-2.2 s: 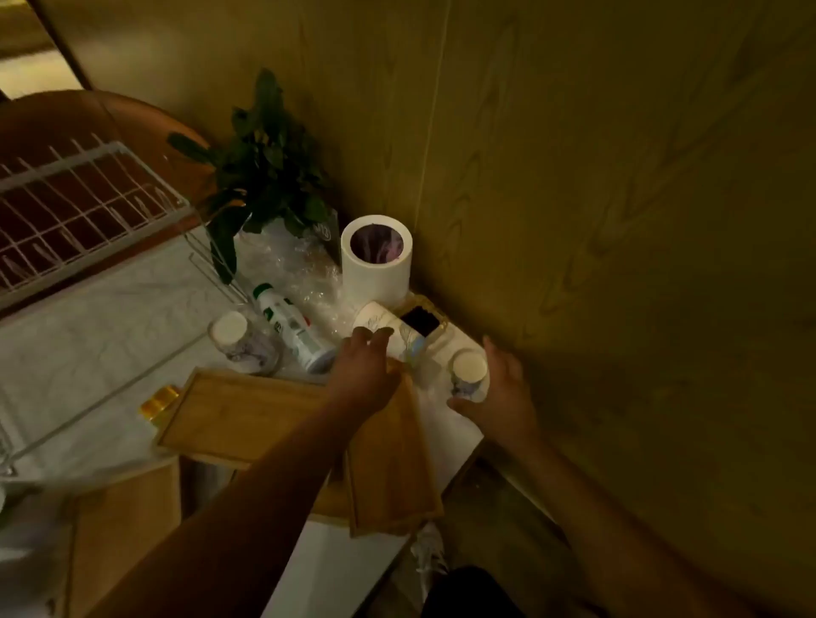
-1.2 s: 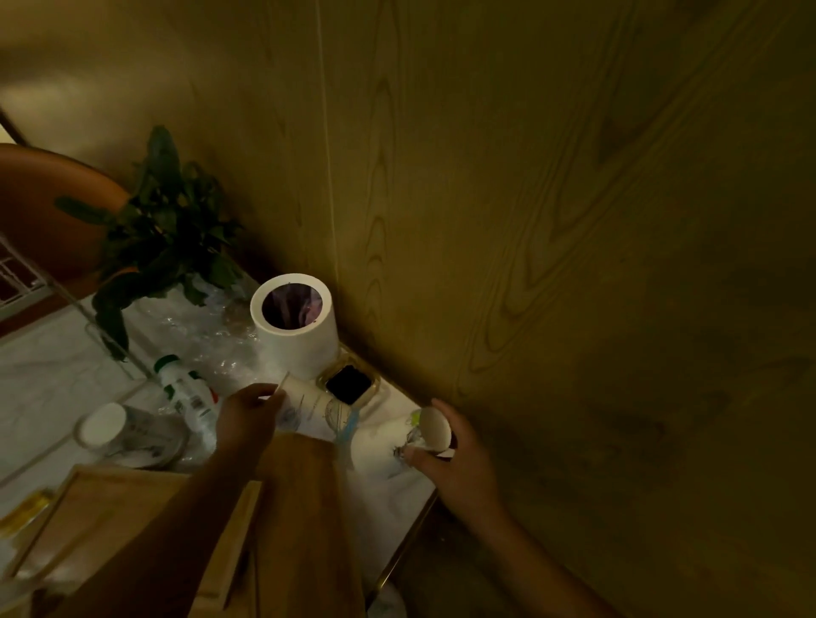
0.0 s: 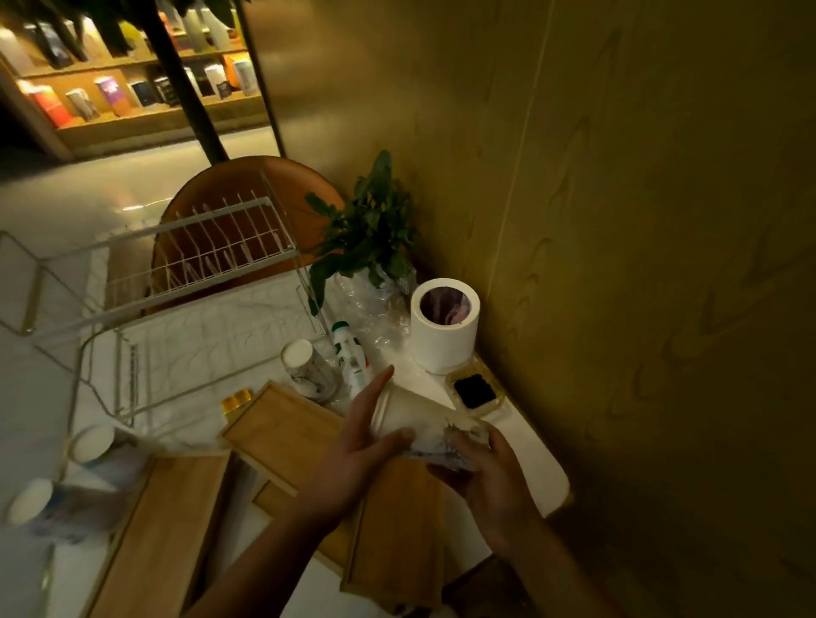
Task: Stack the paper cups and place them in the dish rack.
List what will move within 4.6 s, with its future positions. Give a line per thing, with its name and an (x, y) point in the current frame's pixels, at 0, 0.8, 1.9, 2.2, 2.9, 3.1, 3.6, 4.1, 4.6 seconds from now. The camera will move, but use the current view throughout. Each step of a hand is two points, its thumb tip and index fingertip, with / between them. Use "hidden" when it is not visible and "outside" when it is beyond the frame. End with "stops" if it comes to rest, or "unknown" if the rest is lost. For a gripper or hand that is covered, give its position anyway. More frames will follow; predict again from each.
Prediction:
white paper cup with dark drawing: (431, 427) (133, 498) (194, 455) (151, 478) (88, 533) (40, 565) outside outside outside
white paper cup with dark drawing: (310, 370) (310, 370) (210, 358) (139, 406) (82, 497) hidden hidden hidden hidden
white paper cup with blue and green base: (112, 454) (112, 454) (112, 454) (112, 454) (112, 454) (112, 454) (106, 457) outside (8, 510)
left hand: (409, 429)/(392, 367) (158, 494)/(151, 467) (219, 474)/(191, 439) (188, 494)/(144, 442) (117, 562)/(66, 502) (74, 589)/(17, 542) outside outside outside
right hand: (452, 433)/(451, 416) (277, 443)/(278, 423) (232, 366)/(252, 366) (162, 446)/(183, 416) (25, 519)/(30, 460) outside/(11, 481) (103, 464)/(80, 421) outside outside

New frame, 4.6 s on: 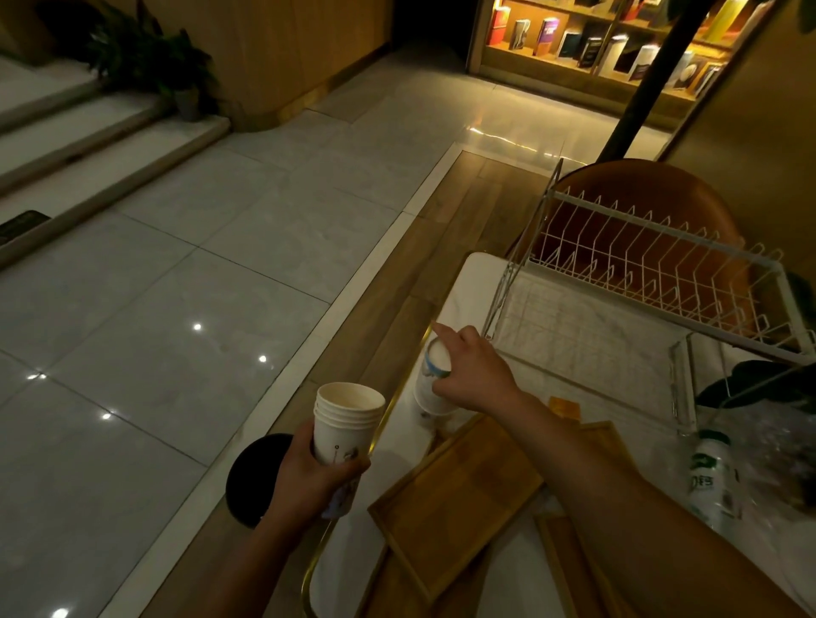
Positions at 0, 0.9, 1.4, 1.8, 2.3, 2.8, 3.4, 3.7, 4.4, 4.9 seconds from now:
white paper cup with dark drawing: (343, 446) (354, 434) (345, 441) (363, 432) (430, 421) (475, 429) (508, 431) (534, 442) (607, 429) (634, 365)
white paper cup with blue and green base: (435, 376) (428, 392) (442, 403) (473, 381) (584, 390) (546, 368) hidden hidden hidden hidden
left hand: (364, 465)/(336, 421) (373, 457)/(345, 410) (368, 461)/(340, 417) (383, 456)/(362, 412) (449, 454)/(435, 410) (498, 474)/(476, 395) (516, 481)/(503, 400) (533, 495)/(538, 409) (578, 464)/(566, 427) (509, 471)/(498, 427)
right hand: (433, 381)/(434, 322) (432, 404)/(419, 366) (443, 393)/(435, 352) (482, 383)/(499, 367) (572, 430)/(599, 370) (510, 424)/(540, 370) (543, 392)/(540, 337) (538, 441)/(551, 383) (600, 421)/(628, 386) (599, 376)/(645, 308)

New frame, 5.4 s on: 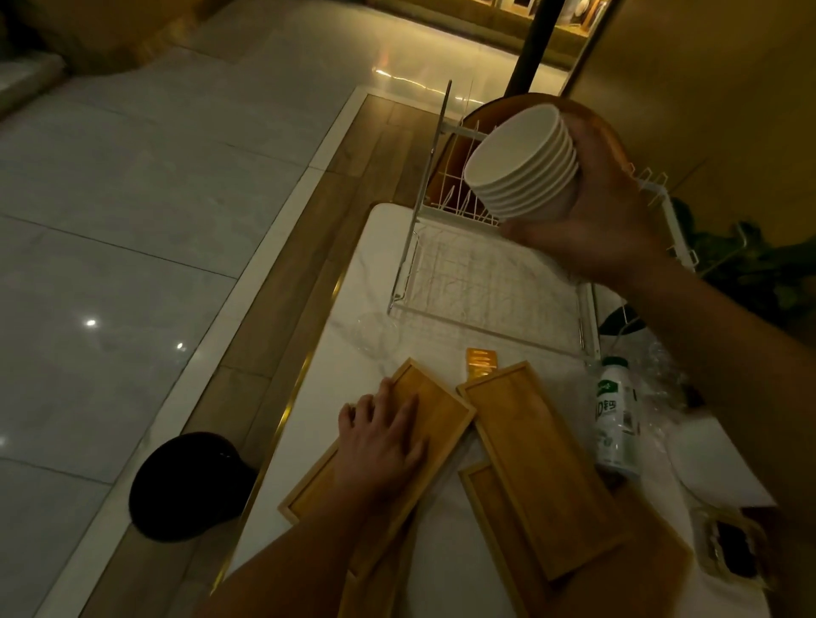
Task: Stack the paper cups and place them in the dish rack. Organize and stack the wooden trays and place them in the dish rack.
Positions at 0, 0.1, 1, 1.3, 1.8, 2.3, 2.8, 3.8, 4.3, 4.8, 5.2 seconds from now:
white paper cup with dark drawing: (533, 178) (537, 160) (489, 171) (492, 173) (489, 167) (500, 169) (513, 189) stops
wooden tray: (380, 461) (380, 461) (380, 461) (380, 461) (380, 461) (380, 461) (382, 463) (405, 482) (462, 505) (497, 507) (499, 508)
wooden tray: (542, 468) (542, 468) (542, 468) (542, 468) (542, 468) (542, 468) (542, 468) (589, 568) (615, 600) (617, 593) (623, 596)
wooden tray: (380, 584) (380, 584) (380, 584) (380, 584) (380, 584) (380, 584) (380, 584) outside outside outside outside
wooden tray: (635, 561) (635, 561) (635, 561) (635, 561) (635, 561) (635, 561) (635, 561) (635, 561) outside (716, 613) outside
wooden tray: (507, 542) (507, 542) (507, 542) (507, 542) (507, 542) (507, 542) (507, 542) (507, 542) (546, 510) (612, 474) (636, 487)
left hand: (426, 433)/(411, 392) (426, 433)/(412, 391) (427, 434)/(413, 396) (428, 433)/(414, 396) (427, 435)/(414, 397) (429, 434)/(414, 391) (397, 439)/(366, 393) (396, 506)/(379, 490) (449, 559)/(444, 529) (483, 559)/(485, 524) (485, 547)/(466, 515)
right hand: (501, 229)/(548, 121) (507, 211)/(553, 102) (481, 202)/(478, 129) (500, 208)/(500, 143) (496, 196)/(506, 143) (505, 185)/(525, 133) (584, 345)/(596, 314) (647, 611)/(639, 593) outside outside outside

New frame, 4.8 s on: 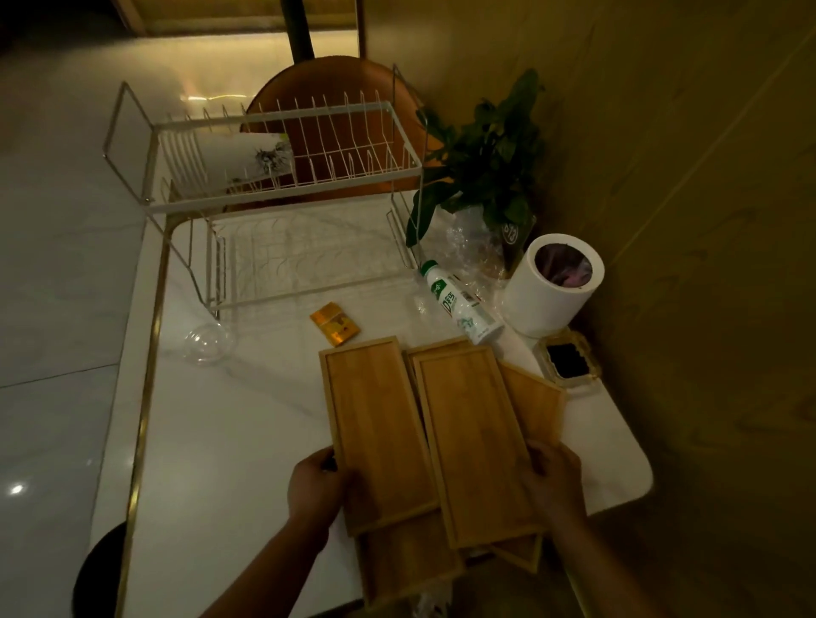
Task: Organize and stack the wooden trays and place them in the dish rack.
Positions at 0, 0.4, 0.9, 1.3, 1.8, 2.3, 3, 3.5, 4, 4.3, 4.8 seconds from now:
wooden tray: (379, 431) (381, 431) (367, 434) (372, 439) (315, 425) (262, 456) (240, 476) (250, 463) (240, 468) stops
wooden tray: (477, 442) (480, 442) (437, 462) (445, 412) (452, 409) (452, 409) (452, 409) (459, 410) (438, 408) (308, 397) (268, 484)
wooden tray: (404, 548) (406, 550) (398, 554) (398, 486) stops
wooden tray: (535, 414) (540, 417) (481, 421) (489, 518) stops
wooden tray: (431, 354) (430, 351) (444, 357) (457, 354) stops
left hand: (355, 477)/(353, 449) (354, 467)/(340, 450) (349, 470)/(335, 450) (353, 479)/(336, 461) (315, 453)/(308, 424) (310, 515)/(296, 478) (192, 491)/(203, 478) (204, 497)/(199, 483) (265, 483)/(256, 458) (307, 421)/(310, 404) (196, 468)/(214, 453)
right hand: (515, 461)/(524, 443) (521, 445)/(545, 435) (487, 454)/(494, 434) (497, 423)/(499, 419) (497, 420)/(503, 407) (298, 440)/(300, 433) (446, 408)/(449, 389) (491, 413)/(499, 409) (461, 399)/(466, 383) (326, 464)/(311, 441) (302, 469)/(303, 473)

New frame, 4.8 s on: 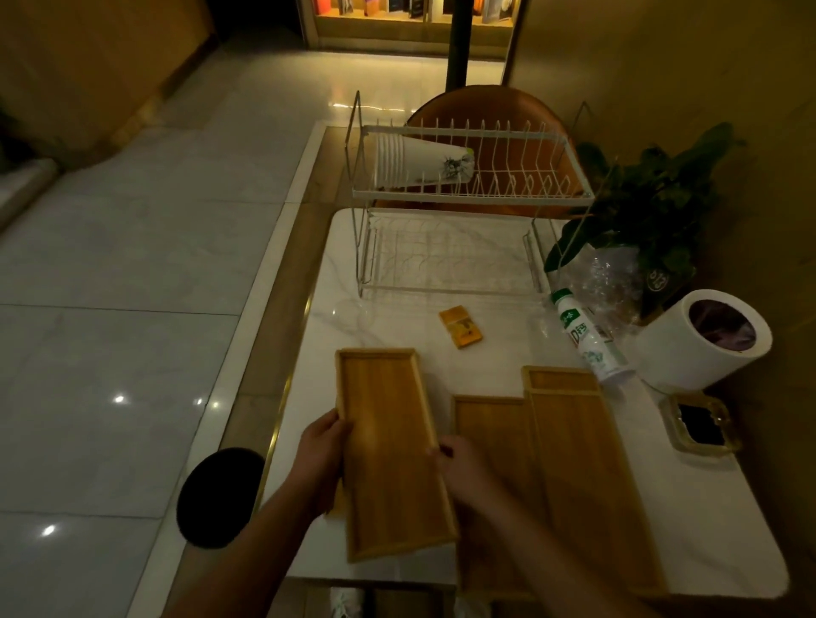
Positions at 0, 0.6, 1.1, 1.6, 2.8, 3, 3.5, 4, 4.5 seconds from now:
wooden tray: (393, 450) (374, 425) (372, 424) (371, 423) (432, 394) stops
wooden tray: (504, 491) (504, 491) (504, 491) (504, 491) (501, 494) (498, 492) (462, 461) (368, 433) (362, 434)
wooden tray: (593, 487) (593, 487) (593, 487) (593, 487) (632, 477) (634, 443) (573, 454) (565, 461) (561, 466)
left hand: (349, 415)/(365, 407) (334, 402)/(345, 399) (331, 402)/(338, 391) (335, 401)/(331, 386) (456, 469)/(456, 472) (461, 468)/(456, 467) (446, 425)/(432, 400) (329, 409)/(325, 396) (328, 411)/(322, 400)
right hand: (427, 446)/(423, 451) (413, 430)/(413, 441) (409, 432)/(411, 432) (405, 432)/(410, 422) (661, 497)/(665, 477) (646, 487)/(652, 467) (540, 479)/(549, 466) (527, 491)/(534, 473) (563, 481)/(582, 471)

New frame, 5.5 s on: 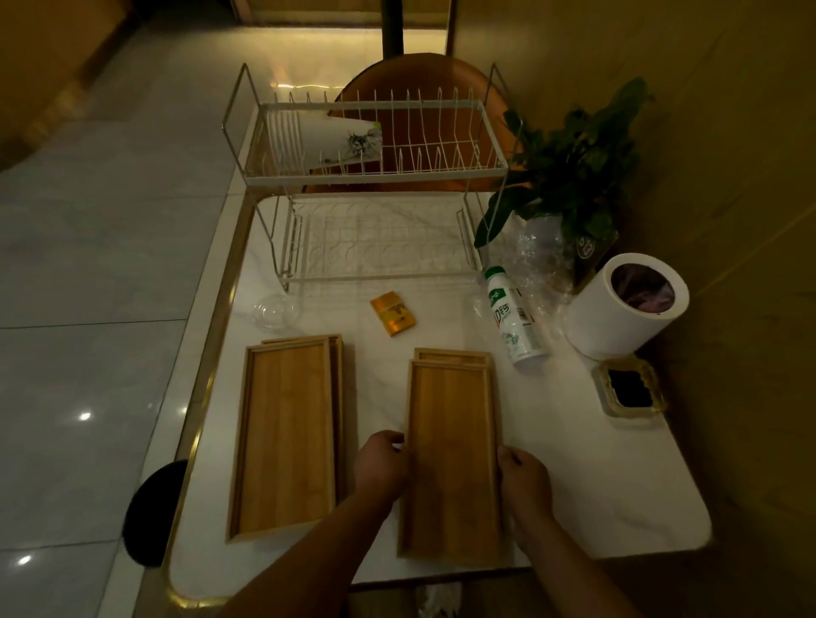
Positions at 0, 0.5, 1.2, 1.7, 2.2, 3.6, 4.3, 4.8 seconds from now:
wooden tray: (450, 459) (442, 445) (464, 435) (448, 452) (431, 454) (312, 429) (273, 435) (277, 436)
wooden tray: (453, 359) (474, 387) (414, 450) (390, 426) hidden hidden hidden hidden
left hand: (407, 450)/(399, 431) (396, 455)/(394, 440) (398, 457)/(393, 448) (404, 451)/(412, 453) (402, 459)/(403, 441) (281, 409)/(281, 414) (233, 426)/(243, 418) (247, 424)/(245, 402)
right hand: (502, 447)/(492, 455) (490, 439)/(497, 428) (438, 473)/(445, 449) (465, 458)/(477, 436) (462, 456)/(476, 433) (353, 408)/(351, 417) (314, 421)/(325, 427) (319, 422)/(331, 424)

